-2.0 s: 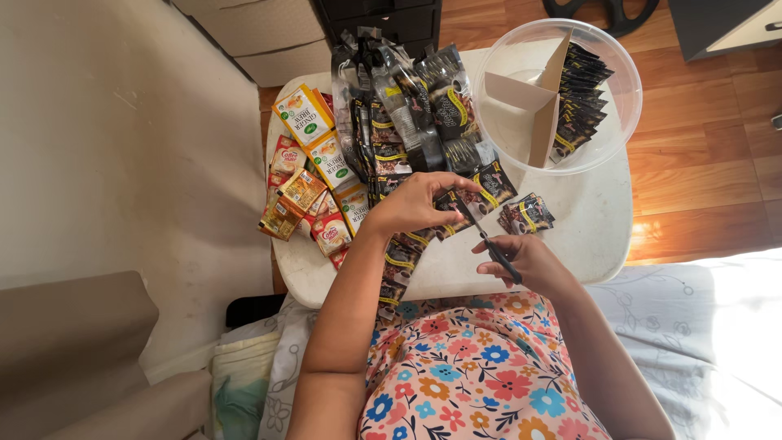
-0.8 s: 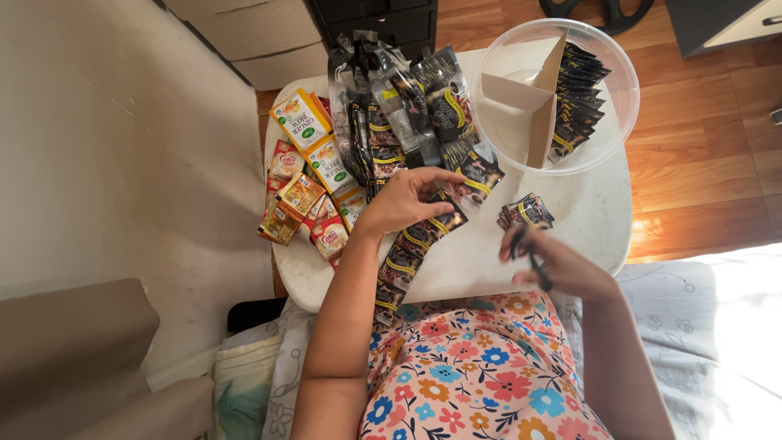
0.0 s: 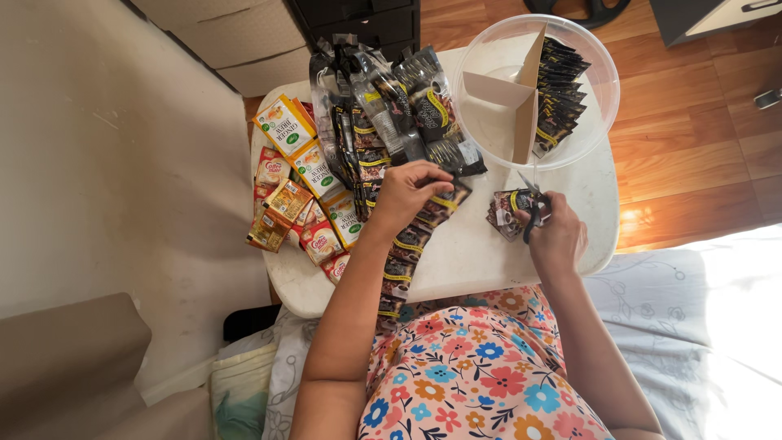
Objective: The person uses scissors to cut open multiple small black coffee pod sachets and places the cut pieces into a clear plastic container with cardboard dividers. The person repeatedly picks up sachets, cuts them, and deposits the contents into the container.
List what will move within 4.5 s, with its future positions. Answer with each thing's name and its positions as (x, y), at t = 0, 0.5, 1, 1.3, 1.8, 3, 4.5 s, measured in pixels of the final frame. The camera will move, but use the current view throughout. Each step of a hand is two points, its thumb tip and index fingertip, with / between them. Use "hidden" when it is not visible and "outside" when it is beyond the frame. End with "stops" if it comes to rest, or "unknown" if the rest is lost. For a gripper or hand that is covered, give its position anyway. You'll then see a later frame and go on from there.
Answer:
black-handled scissors: (534, 204) (512, 243) (482, 241) (479, 240) (477, 241) (475, 242) (538, 207)
single black coffee sachet: hidden hidden hidden hidden hidden (475, 198) (517, 205)
left hand: (451, 187)/(450, 176) (441, 195)/(442, 174) (448, 219)/(462, 187) (451, 221)/(465, 188) (454, 223)/(466, 188) (455, 229)/(472, 198) (450, 187)/(439, 177)
right hand: (516, 213)/(544, 200) (487, 265)/(497, 228) (474, 269)/(462, 247) (472, 268)/(463, 248) (470, 271)/(458, 250) (463, 266)/(465, 257) (518, 211)/(550, 196)

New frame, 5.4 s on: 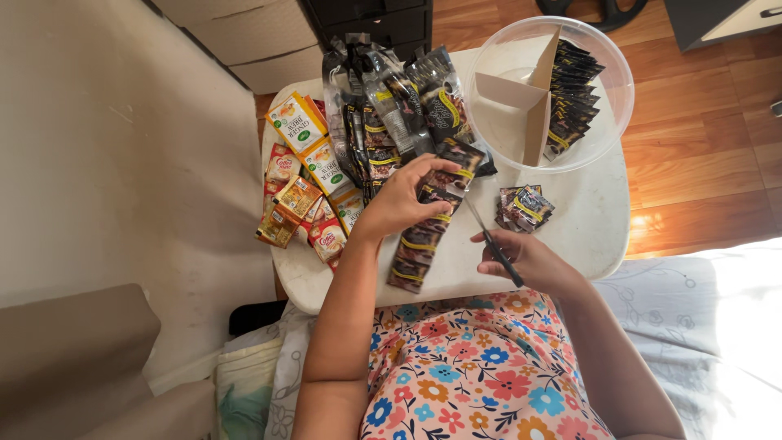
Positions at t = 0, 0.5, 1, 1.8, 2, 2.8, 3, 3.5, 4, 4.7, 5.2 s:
black-handled scissors: (492, 244) (481, 243) (478, 244) (474, 244) (474, 244) (472, 246) (472, 245) (477, 245) (544, 201) (630, 204) (584, 199)
strip of black coffee sachets: (431, 220) (431, 227) (430, 229) (431, 233) (431, 233) (432, 234) (432, 234) (419, 247) (418, 247) (426, 234) (433, 233)
single black coffee sachet: hidden hidden hidden hidden hidden hidden hidden (480, 198) (484, 200) (586, 203) (570, 208)
left hand: (450, 213)/(456, 175) (454, 229)/(472, 193) (454, 231)/(476, 195) (455, 239)/(481, 197) (458, 238)/(481, 195) (454, 239)/(478, 199) (453, 240)/(477, 198) (455, 246)/(483, 193) (449, 253)/(486, 199) (461, 215)/(457, 194) (458, 214)/(455, 203)
right hand: (478, 270)/(471, 244) (473, 273)/(460, 248) (474, 275)/(458, 251) (468, 273)/(464, 260) (467, 271)/(464, 260) (466, 275)/(466, 265) (464, 272)/(467, 266) (471, 273)/(474, 265) (504, 215)/(524, 193) (596, 206)/(618, 198) (572, 213)/(600, 199)

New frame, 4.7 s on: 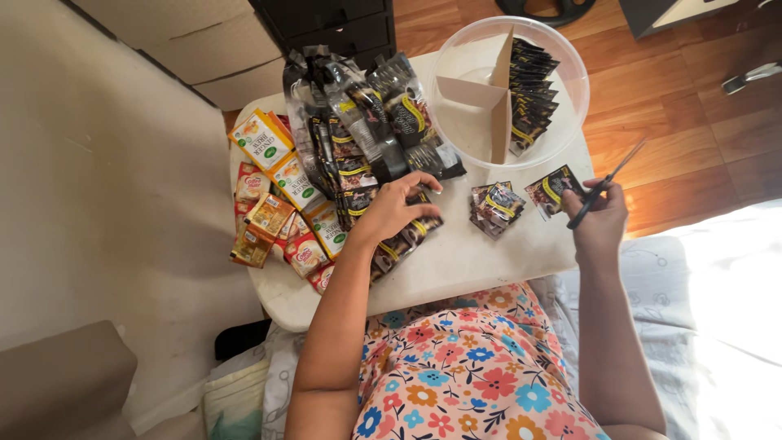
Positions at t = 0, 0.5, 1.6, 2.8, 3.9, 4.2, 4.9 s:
black-handled scissors: (599, 189) (554, 188) (458, 248) (454, 247) (498, 215) (572, 194) (546, 201)
strip of black coffee sachets: (402, 237) (409, 235) (407, 227) (406, 228) (400, 252) (411, 238) (421, 212)
single black coffee sachet: (555, 192) (541, 198) stops
single black coffee sachet: hidden hidden hidden (440, 196) (449, 218) (533, 193) (530, 195)
left hand: (435, 215)/(429, 194) (431, 214)/(428, 204) (424, 237)/(449, 177) (427, 239)/(453, 179) (437, 244)/(453, 205) (434, 223)/(419, 209) (422, 197)/(423, 184)
right hand: (566, 194)/(586, 184) (544, 202)/(569, 187) (455, 280)/(445, 263) (448, 276)/(454, 270) (470, 224)/(487, 209) (542, 198)/(561, 188) (517, 208)/(542, 187)

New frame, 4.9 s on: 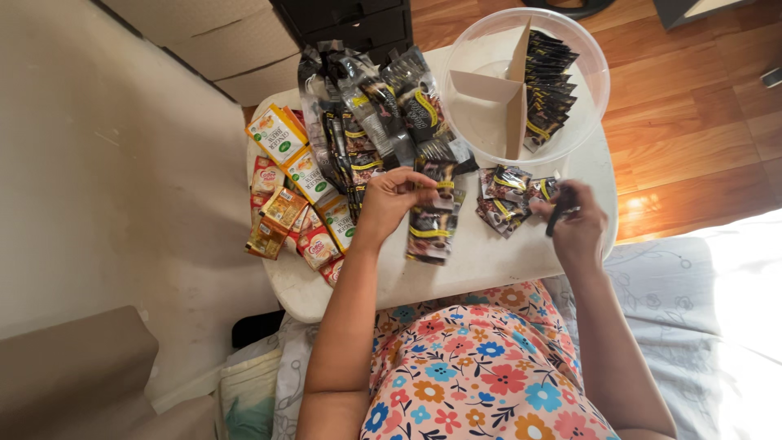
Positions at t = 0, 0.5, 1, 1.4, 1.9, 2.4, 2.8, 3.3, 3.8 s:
black-handled scissors: (562, 199) (482, 243) (470, 241) (469, 242) (468, 241) (463, 243) (496, 241) (565, 194) (567, 184)
strip of black coffee sachets: (434, 208) (435, 197) (433, 204) (432, 209) (431, 209) (432, 220) (419, 212) (433, 225) (441, 186)
single black coffee sachet: hidden hidden hidden hidden hidden (452, 200) (441, 182) (521, 195) (544, 192)
left hand: (435, 193)/(436, 180) (434, 221)/(448, 175) (438, 225)/(458, 182) (437, 229)/(460, 185) (434, 230)/(456, 187) (437, 237)/(461, 192) (432, 224)/(449, 182) (442, 223)/(444, 209) (438, 196)/(436, 186)
right hand: (532, 205)/(558, 184) (472, 275)/(464, 248) (466, 270)/(454, 251) (465, 275)/(452, 254) (462, 270)/(463, 263) (455, 270)/(456, 261) (483, 274)/(475, 249) (531, 205)/(551, 192) (546, 200)/(577, 187)

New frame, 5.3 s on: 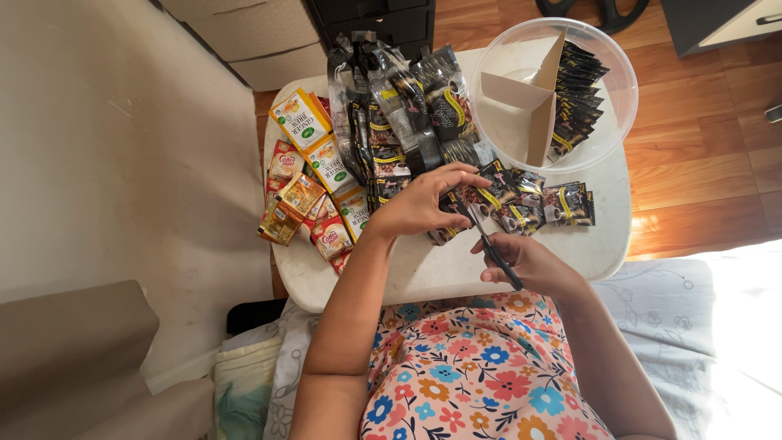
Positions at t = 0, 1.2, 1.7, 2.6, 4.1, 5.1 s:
black-handled scissors: (490, 248) (481, 247) (543, 223) (572, 195) (481, 249) (472, 251)
strip of black coffee sachets: (464, 204) (461, 213) (445, 217) (451, 204) (446, 214) (439, 232)
single black coffee sachet: hidden (489, 201) (479, 195) (552, 198) stops
left hand: (465, 231)/(488, 187) (465, 241)/(487, 199) (461, 236)/(473, 197) (458, 211)/(460, 185) (453, 232)/(474, 193) (453, 246)/(482, 202)
right hand: (481, 279)/(473, 257) (471, 273)/(474, 266) (511, 251)/(525, 216) (557, 205)/(582, 195) (471, 276)/(476, 267) (463, 280)/(463, 269)

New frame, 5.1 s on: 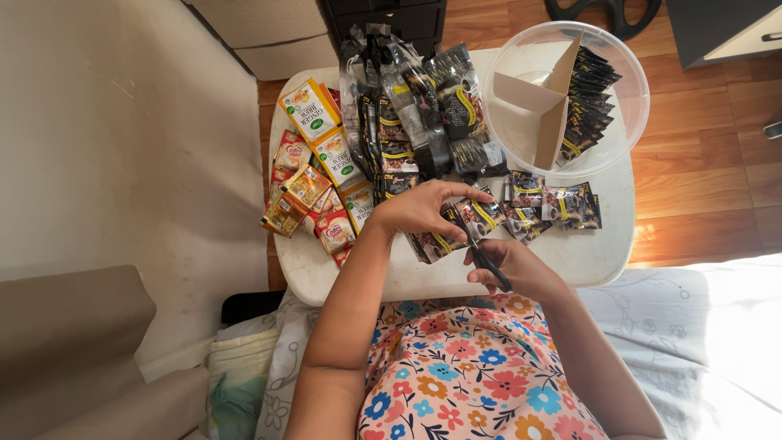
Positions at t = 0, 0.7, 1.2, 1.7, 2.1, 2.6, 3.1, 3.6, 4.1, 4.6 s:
black-handled scissors: (478, 252) (552, 229) (564, 223) (550, 211) (514, 219) (506, 232) (491, 245) (487, 246) (484, 247) (481, 247)
strip of black coffee sachets: (447, 231) (450, 242) (454, 232) (460, 214) (470, 210) (466, 177) (471, 199) (470, 202) (468, 204) (466, 216)
single black coffee sachet: (483, 213) (494, 227) (536, 213) (525, 209) (528, 208) stops
left hand: (461, 246)/(492, 203) (474, 255)/(504, 214) (474, 214)/(465, 201) (456, 192)/(451, 183) (472, 180)/(462, 177) (460, 202)/(462, 171) (465, 221)/(480, 190) (466, 227)/(482, 194) (464, 227)/(482, 194) (464, 236)/(486, 202)
right hand: (468, 280)/(468, 269) (511, 238)/(527, 225) (542, 217)/(564, 209) (538, 215)/(565, 205) (477, 231)/(496, 219) (484, 252)/(486, 228) (481, 275)/(473, 252) (480, 276)/(469, 254) (472, 274)/(479, 269) (469, 273)/(472, 265)

